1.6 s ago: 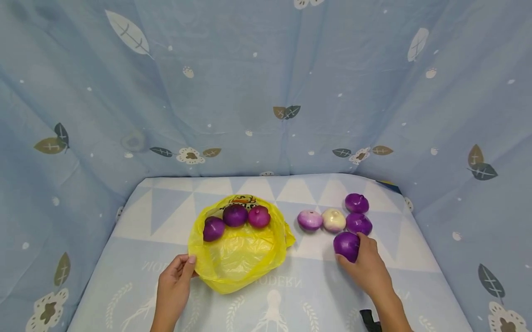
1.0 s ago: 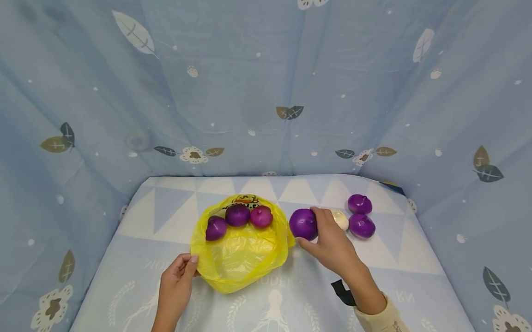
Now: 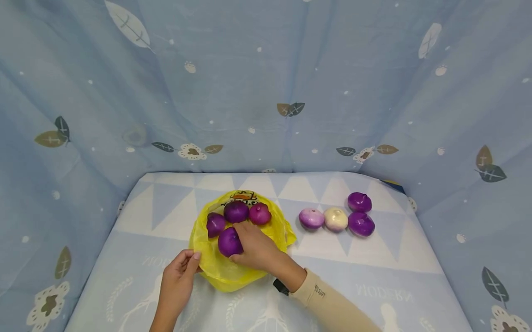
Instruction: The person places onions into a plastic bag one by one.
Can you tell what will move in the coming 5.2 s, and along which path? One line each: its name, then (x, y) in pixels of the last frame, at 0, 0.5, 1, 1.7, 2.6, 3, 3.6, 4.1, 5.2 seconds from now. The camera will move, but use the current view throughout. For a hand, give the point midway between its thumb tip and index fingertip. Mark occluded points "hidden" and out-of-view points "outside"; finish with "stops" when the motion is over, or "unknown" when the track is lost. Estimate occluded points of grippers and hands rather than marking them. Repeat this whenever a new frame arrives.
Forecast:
purple onion: (230, 243) (224, 247) (221, 246) (218, 246) stops
right hand: (229, 241) (223, 248) (222, 249) (216, 248) (227, 246) (236, 244) (282, 240) (307, 237) (355, 224)

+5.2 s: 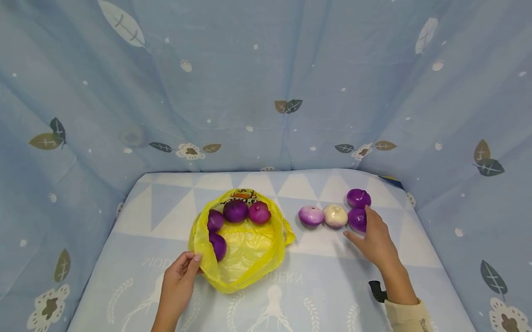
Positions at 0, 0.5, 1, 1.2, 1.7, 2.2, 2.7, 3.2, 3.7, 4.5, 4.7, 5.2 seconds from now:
purple onion: (358, 219) (359, 219) (358, 219) (358, 219) (359, 220) (359, 222) (357, 227) (353, 228) (348, 221) (317, 221) (304, 223) (270, 224)
right hand: (354, 220) (361, 219) (360, 221) (360, 221) (360, 222) (360, 224) (359, 230) (354, 229) (348, 223) (317, 224) (303, 225) (268, 226)

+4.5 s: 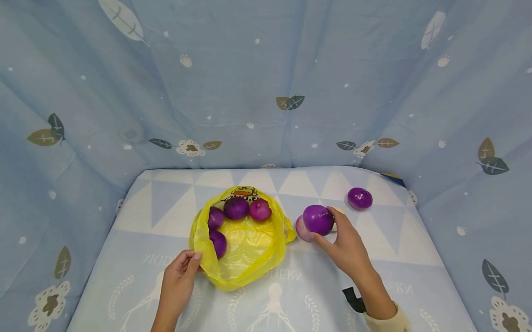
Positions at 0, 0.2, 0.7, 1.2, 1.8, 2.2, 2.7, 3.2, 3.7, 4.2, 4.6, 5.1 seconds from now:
purple onion: (318, 219) (305, 221) (271, 222) (251, 221) (242, 229) (239, 231) stops
right hand: (318, 222) (304, 223) (269, 224) (249, 223) (241, 230) (238, 233) (236, 232) (236, 233) (242, 230) (280, 224) (311, 220) (327, 222)

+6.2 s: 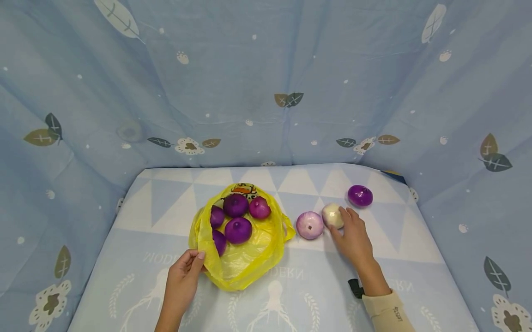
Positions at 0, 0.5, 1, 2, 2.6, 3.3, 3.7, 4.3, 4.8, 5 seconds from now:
white onion: (333, 216) (333, 215) (333, 214) (331, 214) (331, 215) (331, 217) (333, 213) (317, 209) (279, 217) (265, 224)
right hand: (335, 218) (335, 216) (334, 213) (331, 212) (331, 213) (331, 215) (333, 211) (316, 210) (276, 220) (262, 225)

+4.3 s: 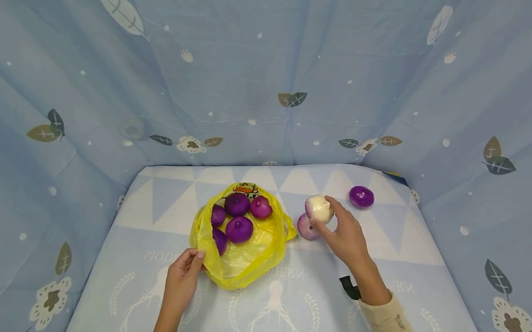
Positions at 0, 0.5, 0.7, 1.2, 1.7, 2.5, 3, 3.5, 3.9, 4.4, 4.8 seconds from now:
white onion: (319, 209) (281, 217) (267, 223) (253, 231) (253, 234) (260, 232) (260, 232) stops
right hand: (318, 210) (279, 219) (264, 225) (249, 234) (249, 236) (256, 233) (257, 233) (258, 231) (283, 223) (312, 220) (314, 225)

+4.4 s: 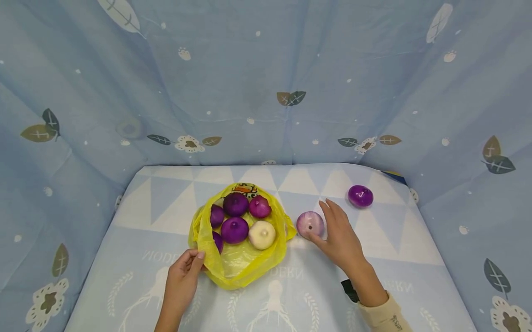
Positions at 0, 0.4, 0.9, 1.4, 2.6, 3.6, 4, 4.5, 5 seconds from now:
pale lilac onion: (310, 225) (310, 225) (310, 225) (310, 225) (309, 229) (310, 228) (308, 223) (304, 229) (283, 239)
right hand: (311, 220) (313, 225) (315, 219) (317, 209) (309, 223) (309, 221) (308, 222) (302, 228) (280, 238)

